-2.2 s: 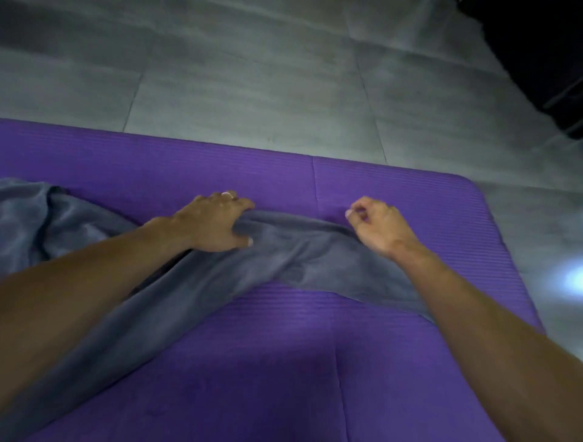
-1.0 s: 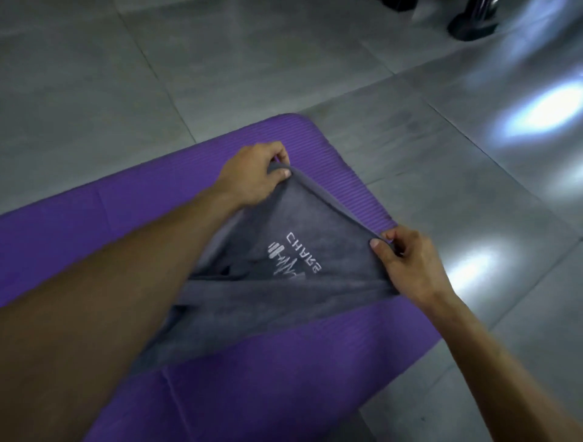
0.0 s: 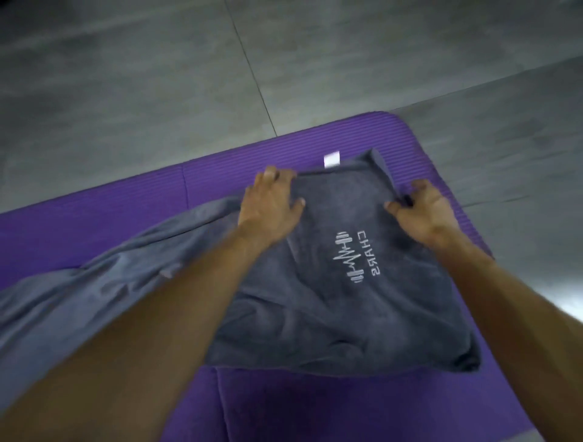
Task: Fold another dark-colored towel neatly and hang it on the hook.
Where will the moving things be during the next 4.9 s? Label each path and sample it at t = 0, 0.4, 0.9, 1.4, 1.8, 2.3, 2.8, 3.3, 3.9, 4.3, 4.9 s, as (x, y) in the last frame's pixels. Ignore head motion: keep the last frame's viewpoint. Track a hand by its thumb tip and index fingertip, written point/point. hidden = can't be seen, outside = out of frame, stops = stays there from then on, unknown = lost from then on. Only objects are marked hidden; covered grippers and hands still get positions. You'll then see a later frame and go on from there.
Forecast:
dark gray towel with white logo: (246, 296) (175, 300) (183, 329) (168, 352) (128, 362) (111, 364) (47, 415) (46, 441) outside outside (2, 419)
left hand: (301, 201)/(290, 179) (341, 382)/(331, 344) (309, 375)/(324, 369) (291, 404)/(292, 399) outside outside/(89, 436) outside outside outside outside outside
right hand: (385, 203)/(408, 186) (446, 312)/(460, 310) (505, 329)/(514, 329) (369, 406)/(370, 404) outside/(260, 426) (168, 440)/(172, 436) outside outside outside outside outside

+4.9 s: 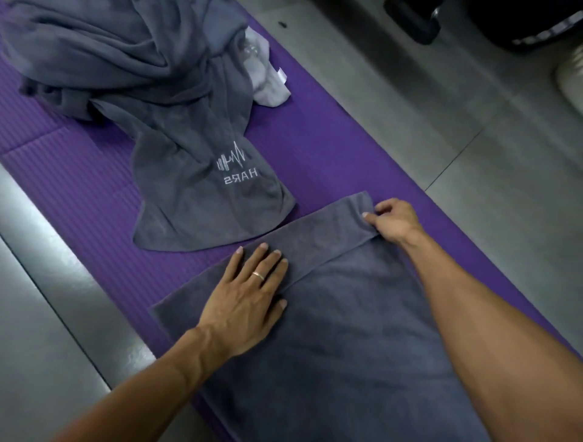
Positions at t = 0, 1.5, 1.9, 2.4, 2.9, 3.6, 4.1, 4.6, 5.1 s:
dark gray towel with white logo: (351, 351) (397, 400) (409, 418) (430, 407) outside outside outside outside outside
left hand: (281, 301)/(278, 265) (406, 301)/(407, 257) (429, 310)/(429, 273) outside/(543, 421) outside outside outside outside outside
right hand: (363, 214)/(371, 217) (490, 343)/(509, 331) outside/(559, 428) outside outside outside outside outside outside

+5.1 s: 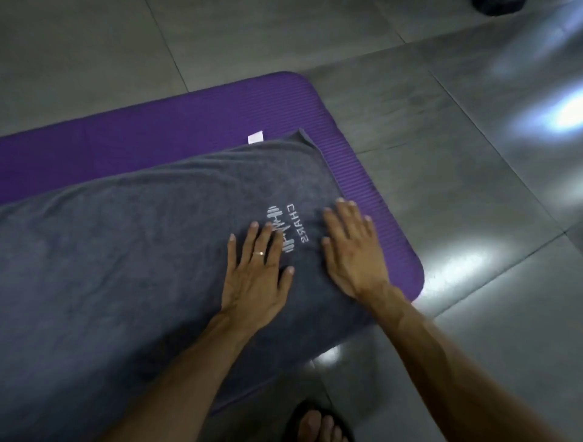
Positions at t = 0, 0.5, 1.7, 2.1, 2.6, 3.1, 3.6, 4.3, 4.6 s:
dark gray towel with white logo: (150, 287) (171, 254) (118, 291) (41, 334) outside outside outside outside outside
left hand: (289, 266)/(276, 235) (284, 233)/(266, 204) (272, 258)/(265, 227) (165, 310)/(174, 307) outside outside outside outside outside
right hand: (324, 238)/(327, 213) (294, 183)/(283, 158) (298, 169)/(295, 171) (226, 165)/(219, 169) outside outside outside outside outside

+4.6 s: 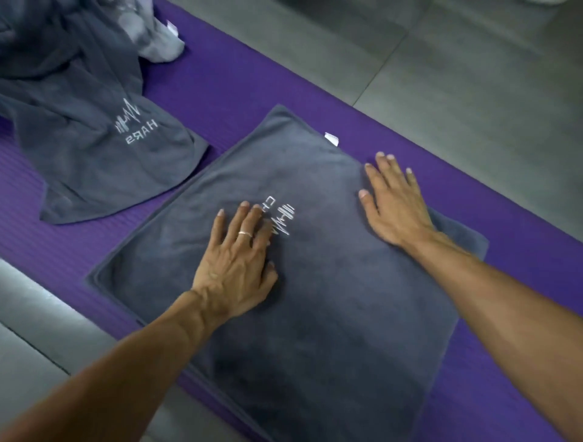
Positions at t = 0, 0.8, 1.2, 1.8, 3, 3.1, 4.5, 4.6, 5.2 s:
dark gray towel with white logo: (305, 278) (294, 274) (323, 288) (371, 318) (299, 281) (299, 279) (291, 263) (294, 268) (327, 281)
left hand: (270, 262)/(264, 223) (429, 400)/(397, 336) (404, 414)/(403, 409) (456, 407)/(461, 416) (199, 270)/(187, 263) (227, 264)/(227, 253) (361, 347)/(320, 276) (358, 346)/(327, 293) (329, 331)/(337, 327)
right hand: (363, 189)/(370, 164) (449, 269)/(445, 236) (474, 327)/(448, 290) (552, 301)/(536, 292) (303, 159)/(302, 148) (292, 164)/(291, 150) (406, 242)/(412, 206) (397, 260)/(396, 219) (420, 272)/(402, 266)

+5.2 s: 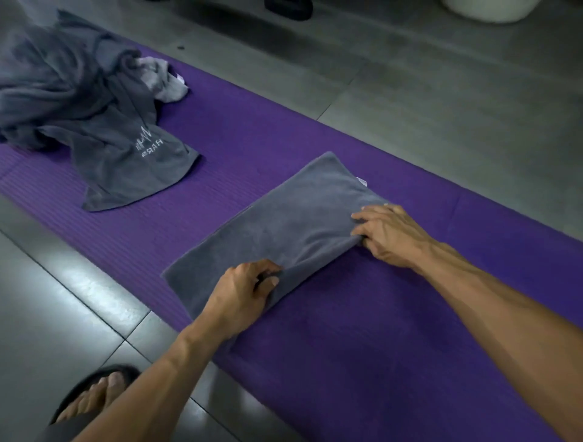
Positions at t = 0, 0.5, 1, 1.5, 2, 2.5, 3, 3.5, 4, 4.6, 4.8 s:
dark gray towel with white logo: (278, 242) (328, 257) (318, 249) (315, 251) (318, 250) (305, 253) (301, 241) (363, 262) (398, 254) (386, 252) (383, 257)
left hand: (273, 273)/(281, 272) (279, 251)/(279, 244) (263, 236)/(265, 231) (314, 262)/(299, 225) (315, 262)/(300, 228) (237, 308)/(238, 266) (242, 255)/(225, 228) (362, 245)/(356, 217) (384, 269)/(369, 265) (370, 291)/(387, 271) (369, 299)/(382, 270)
right hand: (358, 236)/(347, 235) (373, 226)/(376, 227) (358, 211)/(359, 212) (321, 244)/(321, 223) (346, 250)/(347, 223) (316, 255)/(325, 228) (254, 251)/(256, 243) (377, 230)/(382, 227) (426, 211)/(427, 214) (405, 215)/(409, 204) (376, 236)/(357, 226)

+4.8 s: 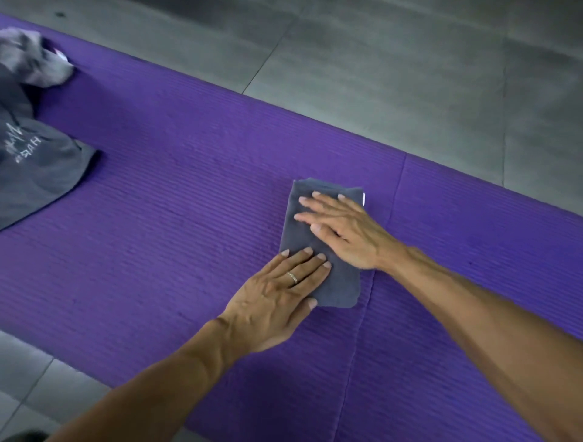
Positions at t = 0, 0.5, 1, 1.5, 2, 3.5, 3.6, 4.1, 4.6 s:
dark gray towel with white logo: (323, 246) (327, 239) (329, 236) (365, 239) hidden hidden hidden hidden hidden
left hand: (313, 296)/(325, 260) (322, 309)/(327, 260) (329, 271)/(329, 237) (307, 220)/(289, 199) unknown
right hand: (313, 224)/(294, 213) (338, 231)/(328, 201) (348, 283)/(336, 220) (356, 239)/(379, 219) unknown

